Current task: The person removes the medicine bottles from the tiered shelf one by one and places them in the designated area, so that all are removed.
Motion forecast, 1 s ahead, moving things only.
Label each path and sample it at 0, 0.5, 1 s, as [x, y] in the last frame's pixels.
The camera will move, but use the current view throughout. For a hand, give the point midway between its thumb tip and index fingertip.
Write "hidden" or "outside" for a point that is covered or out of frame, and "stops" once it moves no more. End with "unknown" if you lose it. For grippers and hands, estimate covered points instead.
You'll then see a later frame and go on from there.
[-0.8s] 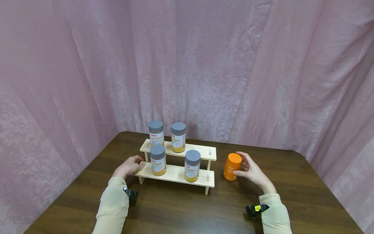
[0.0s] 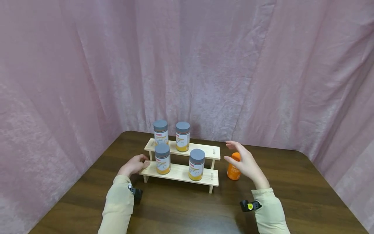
right hand: [223, 149] [202, 136] [189, 129]

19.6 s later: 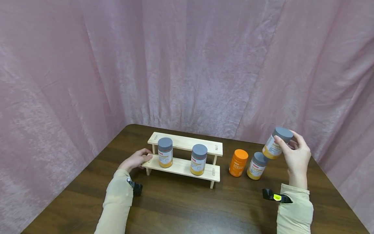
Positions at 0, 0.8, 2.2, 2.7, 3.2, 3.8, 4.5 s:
white and yellow medicine bottle with gray cap: [277, 143] [281, 154] [285, 172] stops
right hand: [278, 134] [282, 144] [286, 163] [285, 158] [281, 152] [264, 142] [248, 140]

